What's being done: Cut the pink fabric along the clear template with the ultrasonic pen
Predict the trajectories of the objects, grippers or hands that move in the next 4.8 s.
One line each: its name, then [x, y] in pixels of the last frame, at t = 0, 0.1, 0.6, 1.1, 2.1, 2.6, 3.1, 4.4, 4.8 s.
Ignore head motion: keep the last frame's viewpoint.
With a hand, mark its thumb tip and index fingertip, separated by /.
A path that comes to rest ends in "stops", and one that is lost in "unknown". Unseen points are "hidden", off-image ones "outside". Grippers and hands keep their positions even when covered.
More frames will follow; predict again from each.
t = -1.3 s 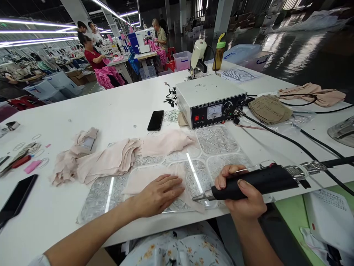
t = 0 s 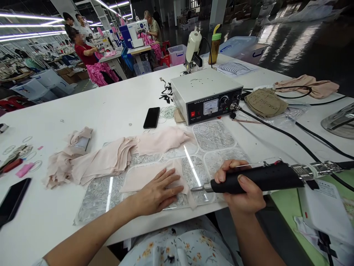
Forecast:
black ultrasonic pen: [254, 180] [257, 178] [266, 182] [260, 179] [270, 195] [272, 199] [273, 200] [256, 195] [256, 192]
left hand: [175, 198]/[183, 189] [175, 196]/[183, 189] [186, 196]/[187, 196] [183, 195]/[190, 193] [184, 196]/[187, 195] [182, 193]/[186, 196] [181, 193]/[188, 196] [182, 196]/[188, 197] [181, 197]/[188, 197]
right hand: [239, 177]/[233, 169] [240, 174]/[235, 167] [250, 178]/[243, 170] [244, 176]/[238, 168] [252, 192]/[244, 180] [254, 195]/[246, 183] [255, 196]/[247, 184] [236, 189]/[232, 180] [236, 186]/[232, 179]

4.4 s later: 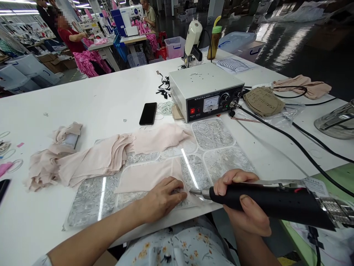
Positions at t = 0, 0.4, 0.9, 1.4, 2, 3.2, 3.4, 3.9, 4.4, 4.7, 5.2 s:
black ultrasonic pen: [264, 200] [264, 197] [251, 180] [241, 175] [240, 174] [257, 186] [256, 186] [256, 186] [251, 183] stops
right hand: [243, 193]/[238, 183] [243, 190]/[238, 182] [232, 174]/[230, 167] [224, 171]/[223, 165] [223, 169]/[222, 163] [238, 181]/[235, 174] [238, 181]/[233, 174] [238, 181]/[233, 174] [233, 178]/[228, 171] stops

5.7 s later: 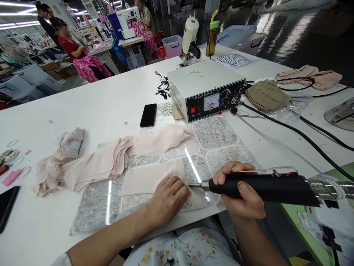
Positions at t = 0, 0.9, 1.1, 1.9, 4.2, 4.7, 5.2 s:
black ultrasonic pen: [260, 187] [262, 186] [266, 188] [261, 189] hidden hidden [240, 179]
pink fabric piece: [155, 177] [157, 177] [157, 178] [154, 177] [137, 197] [115, 211] [96, 199]
left hand: [190, 191]/[188, 194] [188, 191]/[186, 195] [188, 191]/[186, 195] [189, 191]/[187, 194] [130, 211]/[137, 195] [133, 190]/[139, 184] [160, 150]/[159, 152]

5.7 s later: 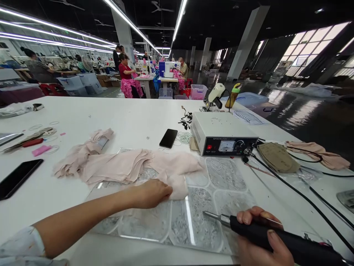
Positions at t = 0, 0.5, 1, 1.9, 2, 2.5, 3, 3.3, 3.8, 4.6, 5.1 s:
black ultrasonic pen: [279, 241] [288, 250] [262, 239] [284, 260] outside [282, 255] [279, 245] [287, 249] [304, 262] [278, 233] [274, 230]
pink fabric piece: [173, 185] [170, 202] [174, 212] [174, 221] [173, 218] [173, 213] [172, 213] [173, 216] [179, 220] stops
left hand: [165, 195]/[162, 200] [176, 213]/[173, 216] [178, 200]/[173, 198] [176, 208]/[182, 202] [176, 206]/[180, 204] [183, 194]/[185, 196] [189, 195]/[188, 195] [190, 202]/[193, 195] [195, 208]/[204, 206] [191, 210]/[200, 205] [191, 209]/[200, 206]
right hand: [272, 235]/[266, 221] [271, 237]/[266, 222] [245, 228]/[241, 215] [263, 235]/[269, 224] [269, 240]/[276, 230] [263, 238]/[260, 222] [262, 232]/[258, 217] [269, 236]/[264, 220] [282, 241]/[280, 225] [274, 228]/[269, 213] [273, 227]/[267, 214]

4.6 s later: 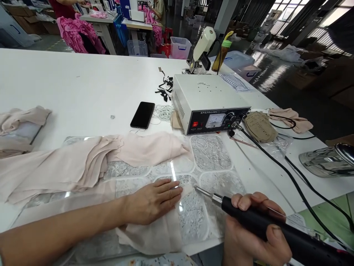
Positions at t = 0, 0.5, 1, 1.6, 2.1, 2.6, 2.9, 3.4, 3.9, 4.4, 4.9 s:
black ultrasonic pen: [274, 231] [272, 232] [270, 229] [266, 224] [265, 225] [257, 222] [257, 222] [265, 233] [277, 234] [276, 240] [284, 242]
pink fabric piece: [158, 222] [158, 223] [158, 223] [157, 224] [157, 224] [156, 224] [156, 224] [157, 224] [157, 224] [162, 229] [161, 225]
left hand: [173, 207]/[183, 199] [173, 207]/[183, 200] [174, 207]/[183, 201] [174, 207]/[182, 201] [174, 207]/[182, 200] [174, 207]/[182, 199] [175, 207]/[182, 200] [174, 207]/[182, 200] [175, 211]/[182, 200] [161, 227]/[168, 220] [167, 209]/[169, 209]
right hand: [269, 224]/[264, 207] [270, 227]/[263, 211] [265, 224]/[260, 214] [258, 216]/[256, 206] [256, 219]/[255, 209] [245, 215]/[243, 204] [245, 215]/[243, 205] [255, 227]/[248, 214] [262, 226]/[256, 214] [252, 223]/[253, 211] [260, 225]/[260, 211]

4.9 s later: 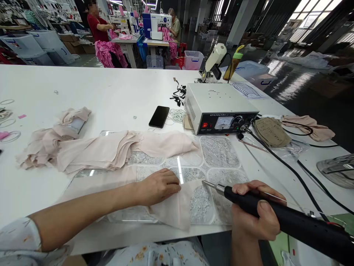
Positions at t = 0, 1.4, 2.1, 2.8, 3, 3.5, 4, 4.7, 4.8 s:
black ultrasonic pen: [278, 215] [302, 241] [318, 257] [308, 245] [308, 250] [316, 252] [304, 241] [305, 247] [305, 247]
pink fabric piece: [173, 202] [181, 180] [185, 186] [181, 186] [181, 186] [181, 190] [179, 186] stops
left hand: [178, 190]/[180, 192] [171, 188]/[181, 186] [175, 195]/[185, 193] [177, 202]/[187, 197] [177, 204]/[187, 198] [188, 211]/[197, 204] [188, 212]/[195, 205] [192, 208]/[194, 206] [193, 205]/[193, 207]
right hand: [258, 203]/[259, 192] [273, 222]/[276, 208] [287, 240]/[283, 219] [284, 232]/[279, 215] [286, 237]/[279, 222] [292, 247]/[280, 227] [286, 234]/[277, 219] [288, 248]/[276, 228] [287, 242]/[276, 223]

